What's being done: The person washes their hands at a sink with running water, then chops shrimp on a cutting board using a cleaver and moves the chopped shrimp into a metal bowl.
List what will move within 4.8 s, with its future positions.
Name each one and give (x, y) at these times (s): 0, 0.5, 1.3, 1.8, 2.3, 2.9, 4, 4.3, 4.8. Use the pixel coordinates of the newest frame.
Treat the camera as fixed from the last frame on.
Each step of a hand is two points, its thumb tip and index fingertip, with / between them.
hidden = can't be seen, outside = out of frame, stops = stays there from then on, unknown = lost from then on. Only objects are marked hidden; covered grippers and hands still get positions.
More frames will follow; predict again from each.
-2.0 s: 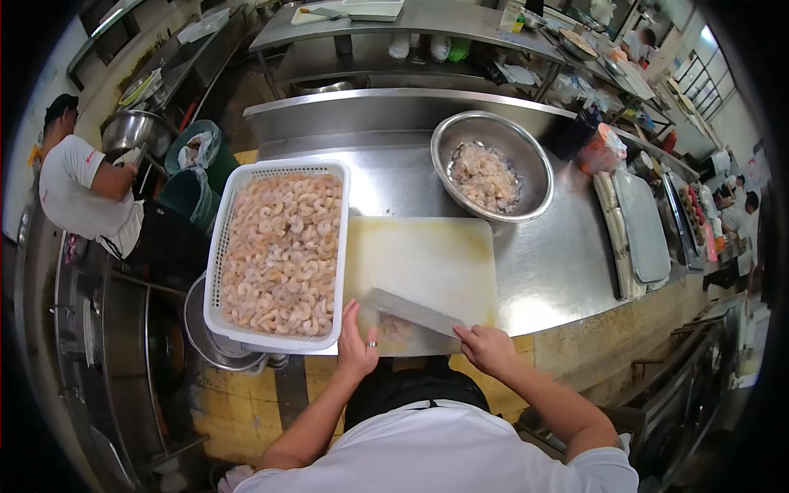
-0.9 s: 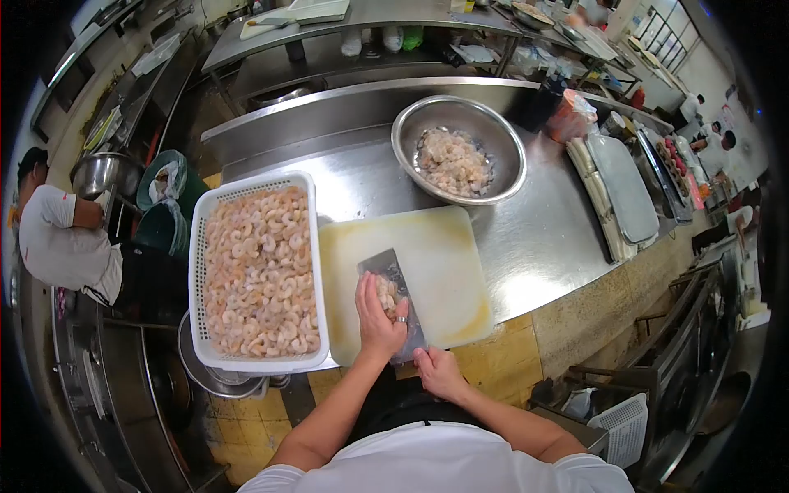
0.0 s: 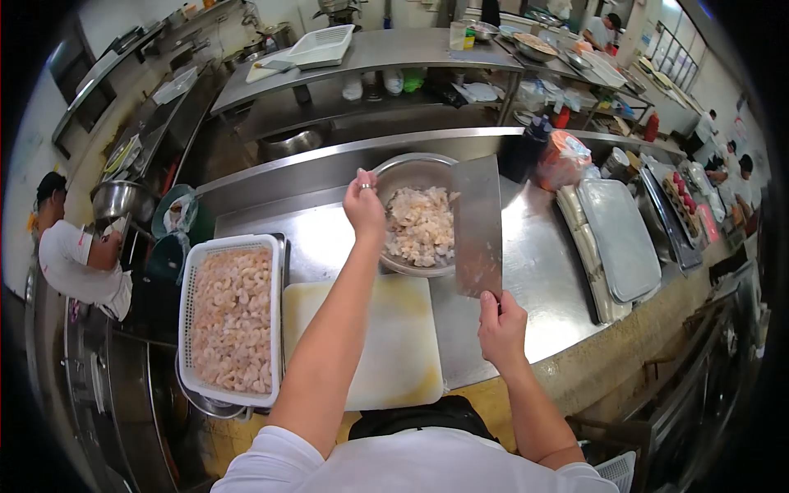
steel cleaver: (478, 229) (461, 227) (367, 328) (368, 344) (377, 339) (390, 336) (384, 333) stops
pile of peeled shrimp: hidden hidden hidden (248, 320) (245, 322) (355, 341) stops
left hand: (359, 170)/(371, 172) (369, 169)/(381, 176) (253, 328)/(228, 312) (260, 322)/(258, 316) (256, 317)/(257, 311) (261, 295)/(256, 287) (302, 322)/(303, 316) (314, 323)/(312, 311) (262, 331)/(245, 315)
right hand: (486, 295)/(485, 305) (475, 283)/(480, 294) (391, 375)/(401, 378) (386, 391)/(395, 385) (400, 386)/(408, 378) (409, 386)/(414, 376) (401, 383)/(408, 375) stops

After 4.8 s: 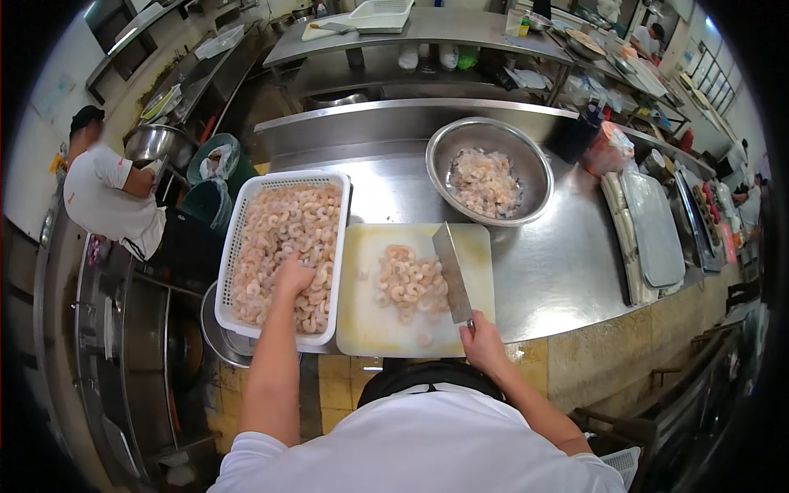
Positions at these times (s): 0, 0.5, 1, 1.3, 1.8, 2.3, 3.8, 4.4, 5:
steel cleaver: (452, 275) (452, 274) (457, 276) (459, 278) (457, 259) (459, 265) (453, 251) (434, 251) (427, 255)
left hand: (318, 268)/(298, 252) (309, 246)/(306, 242) (425, 313)/(422, 299) (419, 313)/(416, 303) (421, 296)/(417, 278) (428, 284)/(426, 269) (429, 298)/(424, 282) (426, 291)/(418, 277) (423, 292)/(411, 271)
right hand: (463, 327)/(468, 318) (463, 326)/(468, 317) (469, 328)/(475, 322) (473, 329)/(478, 323) (476, 318)/(482, 302) (471, 317)/(478, 316) (468, 303)/(475, 304) (453, 296)/(461, 297) (449, 300)/(456, 302)

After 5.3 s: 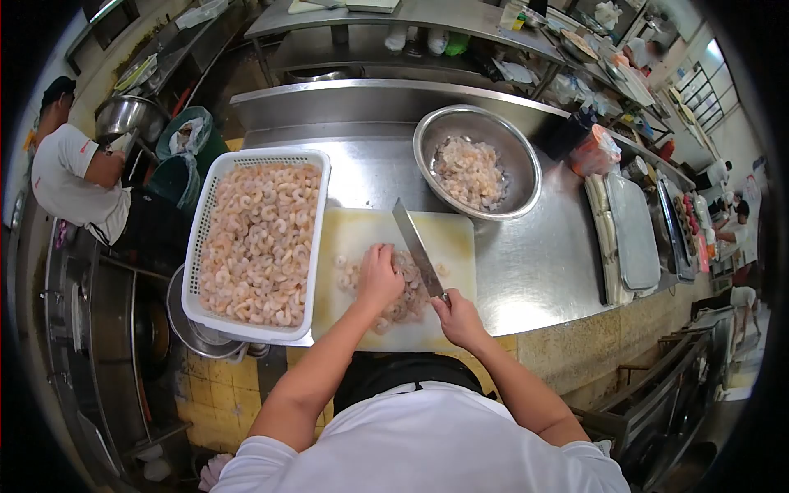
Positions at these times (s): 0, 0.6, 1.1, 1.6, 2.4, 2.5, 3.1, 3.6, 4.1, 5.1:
steel cleaver: (418, 249) (428, 242) (415, 252) (415, 247) (434, 261) (435, 262) (420, 255) (417, 269) (426, 278) (416, 273)
left hand: (397, 269)/(391, 248) (402, 269)/(401, 268) (399, 272)/(397, 270) (396, 280)/(391, 271) (405, 270)/(407, 265) (403, 269)/(406, 266) (393, 274)/(387, 265) (390, 280)/(385, 272) (408, 314)/(412, 306) (388, 280)/(383, 271)
right hand: (436, 301)/(444, 299) (448, 299)/(457, 304) (437, 300)/(447, 304) (436, 296)/(446, 300) (456, 317)/(461, 307) (459, 318)/(464, 309) (447, 307)/(456, 309) (443, 319)/(451, 320) (455, 333)/(460, 330) (445, 327)/(448, 324)

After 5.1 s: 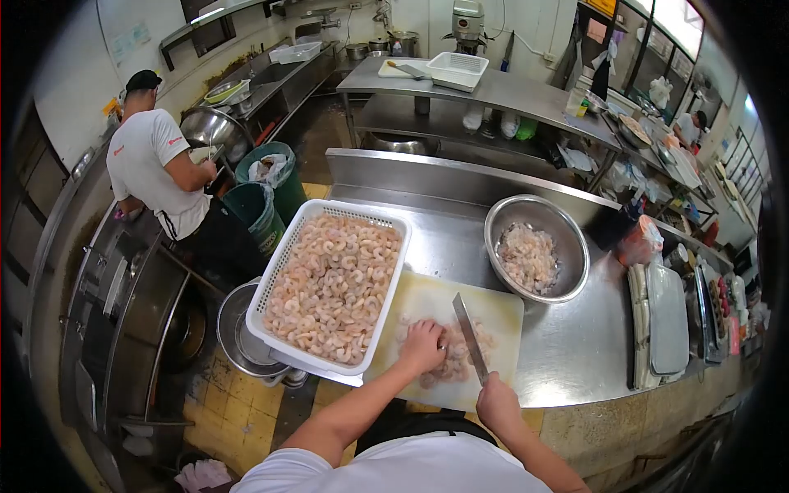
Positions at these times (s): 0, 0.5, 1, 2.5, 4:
steel cleaver: (471, 338) (459, 332) (454, 322) (476, 314) (463, 329)
left hand: (444, 341)/(441, 333) (430, 345)/(418, 326) stops
right hand: (486, 387)/(489, 385) (474, 379)/(477, 378) (474, 367)/(476, 364) (489, 365)/(495, 377) (478, 373)/(486, 381)

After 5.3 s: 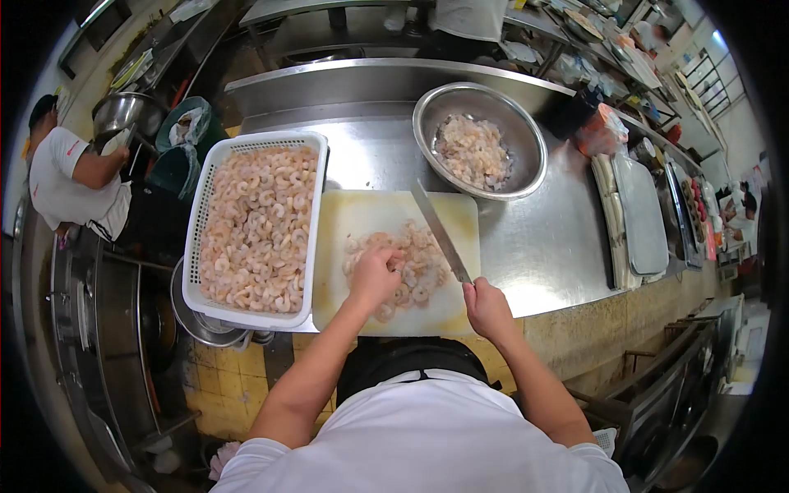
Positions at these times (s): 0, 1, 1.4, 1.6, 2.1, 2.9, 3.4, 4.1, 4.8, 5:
steel cleaver: (441, 232) (416, 239) (415, 247) (407, 243) (409, 229) (413, 224) (410, 235) (387, 239) (391, 227) (396, 237)
left hand: (398, 267)/(397, 260) (374, 282)/(361, 260) (387, 305)/(361, 263) (391, 319)/(365, 270) (389, 305)/(361, 266) (389, 306)/(358, 267) stops
right hand: (467, 287)/(476, 296) (440, 295)/(450, 306) (436, 306)/(446, 318) (428, 292)/(438, 305) (429, 291)/(440, 303) (434, 285)/(445, 295) (431, 284)/(442, 294) (412, 288)/(424, 298) (417, 286)/(430, 297) (421, 285)/(433, 293)

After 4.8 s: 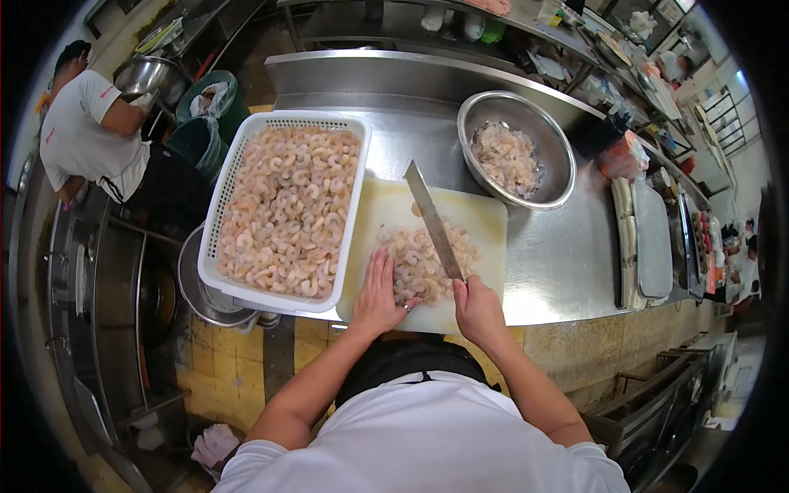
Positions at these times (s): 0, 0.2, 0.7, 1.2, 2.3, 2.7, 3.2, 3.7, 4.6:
steel cleaver: (434, 222) (434, 232) (442, 220) (421, 217) (468, 238) (464, 235) (434, 250) (435, 238) (428, 229)
right hand: (454, 282)/(464, 294) (454, 282)/(463, 292) (463, 279)/(473, 290) (449, 275)/(459, 285) (483, 297)/(489, 310) (473, 296)/(477, 310) (444, 304)/(451, 316) (444, 292)/(453, 304) (439, 281)/(448, 292)

